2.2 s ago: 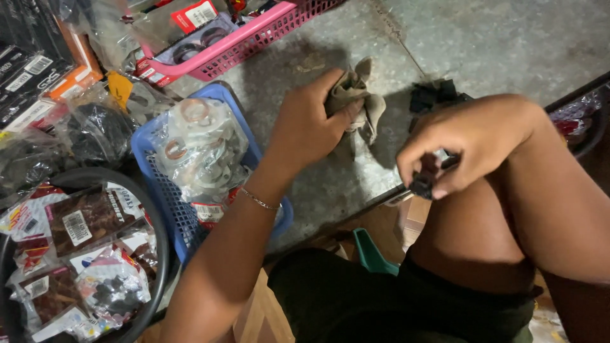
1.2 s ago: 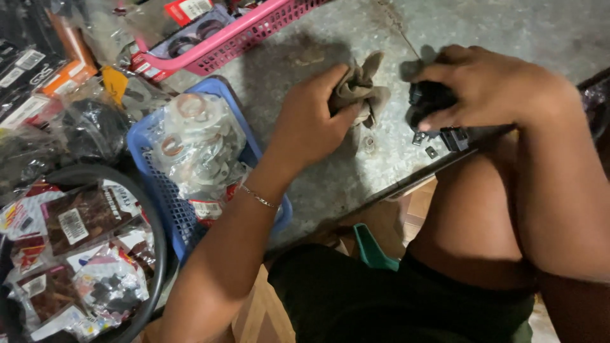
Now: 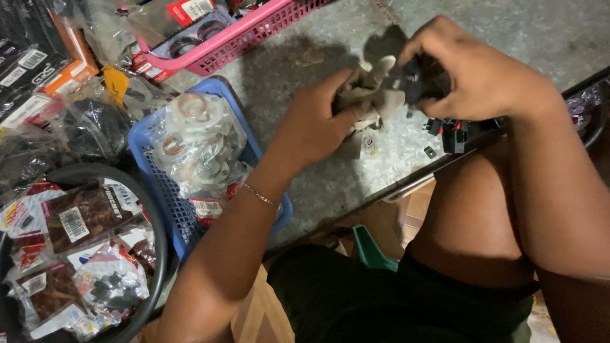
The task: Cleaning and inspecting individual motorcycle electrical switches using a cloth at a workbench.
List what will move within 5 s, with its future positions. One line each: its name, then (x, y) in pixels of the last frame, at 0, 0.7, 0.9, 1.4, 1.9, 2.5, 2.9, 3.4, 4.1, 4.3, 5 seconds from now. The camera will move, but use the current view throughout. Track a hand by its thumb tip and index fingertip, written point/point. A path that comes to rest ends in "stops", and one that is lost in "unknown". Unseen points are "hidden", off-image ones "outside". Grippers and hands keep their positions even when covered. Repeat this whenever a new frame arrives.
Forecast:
olive-beige cloth: (367, 95) (383, 106) (371, 118) (390, 123) (383, 105) (374, 93) (382, 103) (331, 61) (335, 79) (329, 74) (342, 69)
black plastic switch: (416, 81) (395, 58) (365, 85) (395, 88) (388, 84) (379, 78) (394, 88) (429, 80) hidden hidden hidden
long black switch: hidden hidden hidden (426, 92) (456, 56) (433, 88) (436, 85) (455, 79) hidden hidden hidden
left hand: (363, 112)/(354, 72) (363, 109)/(362, 65) (359, 115)/(371, 73) (373, 104)/(373, 103) (365, 92)/(372, 87) (341, 109)/(357, 56) (356, 106)/(365, 81) (320, 75)/(313, 37) (325, 88)/(316, 44) (325, 87)/(319, 46) (328, 86)/(324, 43)
right hand: (436, 103)/(410, 54) (379, 110)/(394, 47) (366, 105)/(365, 64) (394, 101)/(387, 80) (424, 68)/(429, 50) (401, 96)/(411, 86) (412, 93)/(410, 74) (410, 98)/(421, 81) (424, 48)/(420, 11) (455, 31)/(457, 11) (404, 125)/(388, 122)

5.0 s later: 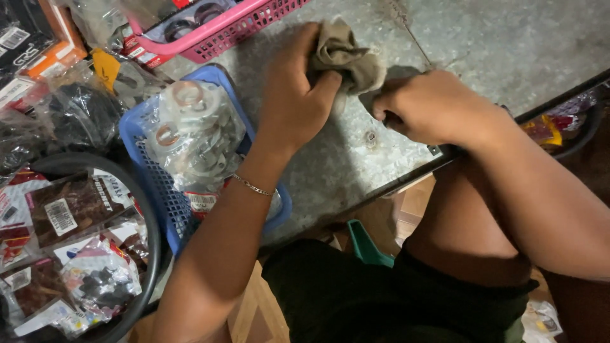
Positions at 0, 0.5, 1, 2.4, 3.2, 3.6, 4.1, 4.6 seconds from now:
olive-beige cloth: (347, 59) (383, 71) (375, 112) (387, 117) (356, 80) (355, 77) (335, 86) (345, 85)
long black switch: hidden (467, 52) (412, 98) (334, 60) (428, 34) (424, 45) (474, 14) (439, 30)
left hand: (332, 77)/(329, 30) (364, 90)/(368, 50) (367, 108)/(373, 92) (368, 122)/(375, 109) (348, 89)/(332, 8) (349, 98)/(333, 19) (350, 86)/(335, 80) (354, 84)/(333, 80)
right hand: (406, 120)/(390, 117) (420, 58)/(437, 44) (378, 97)/(375, 78) (340, 57)/(321, 40) (422, 65)/outside (425, 60)/(466, 4) (475, 29)/outside (446, 44)/(454, 3)

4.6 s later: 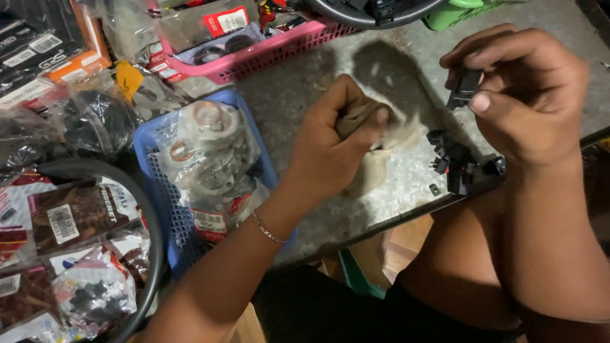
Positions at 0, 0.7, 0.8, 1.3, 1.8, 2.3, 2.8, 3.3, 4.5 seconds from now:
olive-beige cloth: (372, 129) (371, 121) (371, 117) (368, 130) (370, 121) (357, 124) (358, 135) (359, 155) (367, 125)
long black switch: (465, 87) (426, 96) (426, 97) (415, 105) (415, 101) (408, 108) (414, 102) (396, 106) (426, 89)
left hand: (380, 128)/(361, 124) (389, 131)/(388, 97) (387, 127)/(385, 90) (395, 119)/(388, 100) (395, 130)/(389, 95) (382, 120)/(382, 98) (381, 122)/(385, 99) (376, 116)/(377, 101) (382, 119)/(381, 79)
right hand: (471, 100)/(482, 64) (426, 110)/(430, 79) (424, 110)/(427, 81) (418, 112)/(420, 96) (417, 109)/(425, 96) (418, 107)/(416, 96) (416, 108)/(420, 94) (414, 113)/(414, 107) (433, 100)/(438, 72)

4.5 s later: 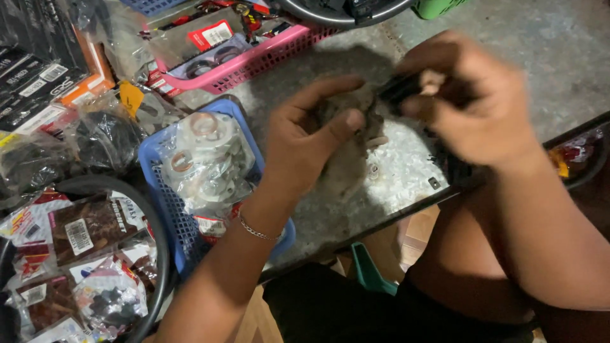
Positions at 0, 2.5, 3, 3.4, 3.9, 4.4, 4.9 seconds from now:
olive-beige cloth: (349, 129) (383, 193) (383, 193) (383, 193) (387, 168) (345, 180) (311, 141)
long black switch: (400, 90) (410, 158) (413, 153) (410, 157) (452, 117) (435, 101) (400, 50)
right hand: (408, 99)/(409, 73) (406, 177)/(391, 141) (407, 174)/(391, 136) (407, 177)/(392, 140) (458, 143)/(448, 89) (441, 122)/(438, 86) (459, 106)/(471, 31)

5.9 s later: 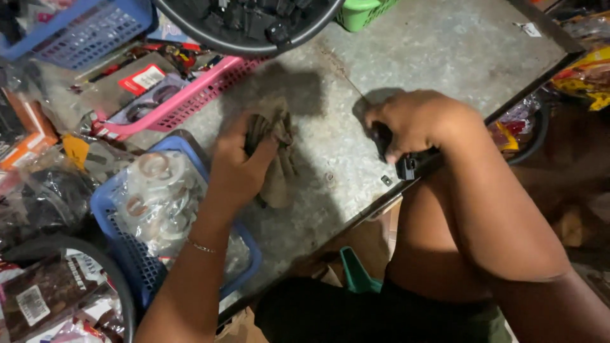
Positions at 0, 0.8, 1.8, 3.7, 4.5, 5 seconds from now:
olive-beige cloth: (273, 152) (274, 153) (320, 193) (286, 164) (285, 148) (286, 158)
black push-button switch: (381, 136) (341, 128) (341, 128) (341, 128) (329, 110) (327, 121)
small black and red switch: (387, 154) (368, 150) (368, 150) (368, 150) (368, 150) hidden
black rectangular switch: (391, 128) (393, 113) (378, 115) stops
small black switch: hidden (419, 112) (294, 155) (332, 52) hidden hidden
left hand: (267, 138)/(269, 115) (270, 147)/(267, 119) (301, 166)/(297, 119) (286, 156)/(288, 127) (260, 139)/(251, 103) (279, 159)/(274, 130)
right hand: (390, 159)/(376, 134) (420, 127)/(420, 116) (297, 166)/(293, 157) (334, 47)/(332, 45) (339, 126)/(316, 108) (321, 133)/(305, 109)

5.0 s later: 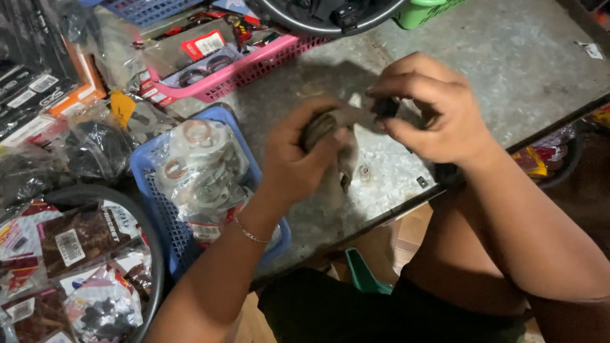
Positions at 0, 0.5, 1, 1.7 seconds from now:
olive-beige cloth: (335, 138) (342, 138) (345, 141) (305, 131)
black push-button switch: (385, 107) (366, 118) (372, 114) (396, 198)
left hand: (343, 136)/(343, 106) (353, 141)/(353, 117) (354, 138)/(356, 126) (313, 98)/(318, 94)
right hand: (386, 117)/(375, 90) (357, 131)/(361, 103) (360, 128)/(367, 103) (407, 205)/(379, 202)

